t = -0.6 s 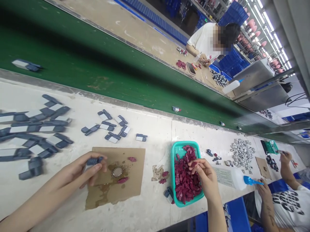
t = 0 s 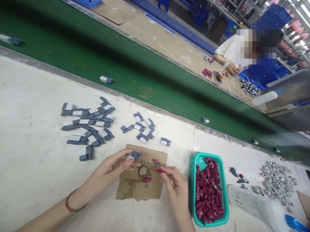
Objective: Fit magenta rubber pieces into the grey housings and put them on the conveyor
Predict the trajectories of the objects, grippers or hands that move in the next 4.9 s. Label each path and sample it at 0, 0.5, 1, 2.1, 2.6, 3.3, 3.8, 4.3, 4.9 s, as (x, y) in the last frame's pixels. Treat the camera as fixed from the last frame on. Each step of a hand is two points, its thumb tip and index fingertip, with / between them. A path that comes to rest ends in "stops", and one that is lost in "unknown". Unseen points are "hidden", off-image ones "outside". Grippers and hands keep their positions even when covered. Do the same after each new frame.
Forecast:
grey housing: (134, 156) (133, 155) (133, 159) (134, 173) (178, 160) (193, 116) stops
grey housing: (107, 80) (107, 80) (107, 80) (107, 80) (107, 80) (172, 107) (143, 150) (128, 156) (135, 164)
magenta rubber piece: (160, 171) (141, 170) (148, 168) (141, 173) (186, 162) (196, 118) stops
magenta rubber piece: hidden hidden hidden hidden hidden (217, 176) (165, 171) (146, 173) (151, 169)
left hand: (137, 158)/(140, 154) (137, 159)/(139, 151) (137, 163)/(138, 154) (140, 174)/(140, 182) (167, 159)/(170, 155) (166, 106)/(166, 105) (150, 139)/(146, 146) (136, 154)/(137, 154) (140, 166)/(142, 164)
right hand: (163, 173)/(158, 172) (147, 172)/(140, 176) (154, 171)/(150, 170) (146, 173)/(142, 174) (191, 174)/(186, 169) (209, 170)/(203, 164) (164, 171)/(160, 170) (151, 176)/(142, 172) (157, 170)/(154, 169)

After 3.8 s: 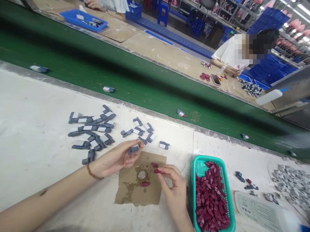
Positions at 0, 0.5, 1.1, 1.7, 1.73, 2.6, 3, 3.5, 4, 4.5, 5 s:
grey housing: (134, 150) (131, 158) (135, 167) (134, 179) (134, 179) (135, 181) (143, 154) (154, 131) (165, 109) stops
grey housing: (108, 90) (108, 90) (108, 90) (108, 90) (108, 90) (108, 90) (108, 90) (108, 90) (171, 116) (124, 156) (123, 159)
magenta rubber piece: (157, 171) (138, 173) (143, 169) (136, 174) (136, 174) (140, 179) (154, 154) (160, 127) (165, 105) stops
magenta rubber piece: hidden hidden hidden hidden hidden hidden hidden hidden (191, 179) (142, 174) (140, 173)
left hand: (144, 140)/(142, 148) (131, 156)/(134, 156) (136, 168)/(139, 167) (135, 171)/(135, 188) (135, 171)/(134, 189) (140, 183)/(144, 187) (147, 157)/(150, 152) (160, 110)/(163, 103) (168, 119)/(168, 111) (137, 160)/(132, 154) (133, 163)/(134, 157)
right hand: (160, 174)/(156, 172) (147, 178)/(138, 174) (153, 172)/(149, 171) (149, 177)/(144, 175) (148, 176)/(144, 175) (142, 180)/(140, 181) (187, 181)/(181, 176) (200, 175)/(197, 174) (194, 179)/(187, 172) (145, 176)/(138, 175) (145, 177)/(136, 174)

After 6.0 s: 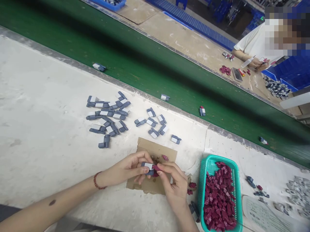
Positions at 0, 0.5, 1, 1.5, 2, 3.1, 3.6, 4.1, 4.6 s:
grey housing: (148, 168) (149, 169) (169, 129) hidden hidden (242, 132) stops
grey housing: (165, 98) (165, 98) (165, 98) (165, 98) (191, 110) (148, 152) (153, 169) (154, 171) (168, 139)
magenta rubber piece: (156, 168) (158, 171) (185, 136) hidden hidden (253, 137) stops
magenta rubber piece: hidden hidden hidden hidden (201, 187) (157, 166) (162, 169) (161, 171) (172, 139)
left hand: (152, 167)/(149, 168) (153, 172)/(151, 168) (168, 132)/(165, 125) (186, 111)/(187, 104) (194, 115)/(188, 114) (151, 150)/(153, 146) (157, 172)/(156, 163) (159, 175)/(153, 166) (166, 141)/(161, 133)
right hand: (160, 171)/(155, 167) (158, 171)/(157, 172) (211, 184)/(204, 177) (213, 177)/(208, 174) (195, 182)/(189, 182) (161, 164)/(158, 170) (169, 164)/(164, 167) (162, 166)/(157, 168) (216, 185)/(212, 178)

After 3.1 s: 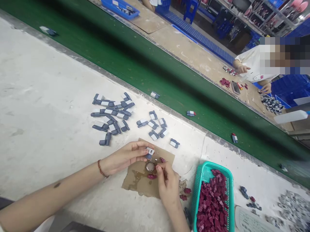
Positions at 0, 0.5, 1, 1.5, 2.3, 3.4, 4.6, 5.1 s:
grey housing: (150, 153) (153, 168) (152, 169) (163, 138) (240, 145) stops
grey housing: (155, 95) (155, 95) (155, 95) (155, 95) (193, 118) (149, 152) (151, 173) (154, 181)
magenta rubber piece: (156, 167) (162, 169) (160, 171) (186, 149) hidden (244, 147) stops
magenta rubber piece: hidden hidden hidden hidden (223, 201) (148, 170) (156, 173) (161, 183)
left hand: (151, 151)/(153, 148) (155, 173)/(154, 165) (157, 176)/(152, 167) (166, 144)/(162, 136) (190, 118)/(191, 118) (152, 155)/(151, 146) (146, 174)/(152, 174) (148, 177)/(144, 184)
right hand: (159, 166)/(155, 172) (168, 166)/(162, 169) (160, 168)/(155, 170) (210, 191)/(207, 184) (215, 191)/(200, 186) (148, 169)/(145, 175) (156, 168)/(152, 173) (156, 179)/(149, 182)

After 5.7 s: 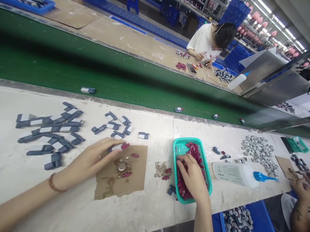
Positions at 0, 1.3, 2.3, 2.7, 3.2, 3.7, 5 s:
grey housing: (116, 148) (194, 108) stops
grey housing: (88, 90) (98, 90) (80, 142) (84, 145) (84, 150) (83, 154) (136, 99)
magenta rubber piece: (124, 146) (145, 94) stops
magenta rubber piece: hidden (125, 151) (100, 157) (106, 152) (97, 149) (93, 154) (139, 99)
left hand: (118, 151)/(127, 144) (106, 90)/(112, 96) (110, 149)/(114, 141) (111, 151)/(114, 149) (106, 153)/(115, 154) (107, 154)/(113, 161) (144, 104)/(147, 101)
right hand: (179, 161)/(174, 160) (141, 149)/(139, 158) (123, 157)/(122, 165) (128, 150)/(132, 159) (123, 150)/(123, 154) (115, 158)/(110, 163) (184, 156)/(179, 157)

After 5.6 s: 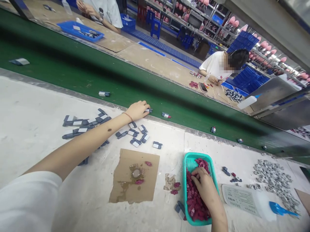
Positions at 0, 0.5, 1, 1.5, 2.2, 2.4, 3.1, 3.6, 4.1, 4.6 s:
grey housing: (148, 110) (145, 141) (120, 147) (117, 148) (124, 163) (125, 165) (129, 171) (145, 146) (168, 123) (176, 119)
magenta rubber piece: hidden (185, 176) (140, 169) (135, 170) (141, 169) (138, 169) (137, 172) (151, 147) (173, 124) (180, 120)
left hand: (149, 112)/(150, 111) (149, 142)/(146, 144) (130, 153)/(129, 150) (128, 157)/(131, 150) (131, 165)/(123, 178) (132, 167)/(125, 180) (134, 173)/(130, 183) (150, 151)/(153, 149) (171, 126)/(172, 122) (164, 116)/(166, 116)
right hand: (193, 176)/(192, 177) (185, 171)/(183, 174) (141, 168)/(136, 169) (140, 174)/(129, 171) (143, 169)/(142, 167) (140, 170)/(140, 168) (138, 171)/(136, 172) (189, 171)/(185, 168) (193, 171)/(190, 172) (203, 168)/(199, 177)

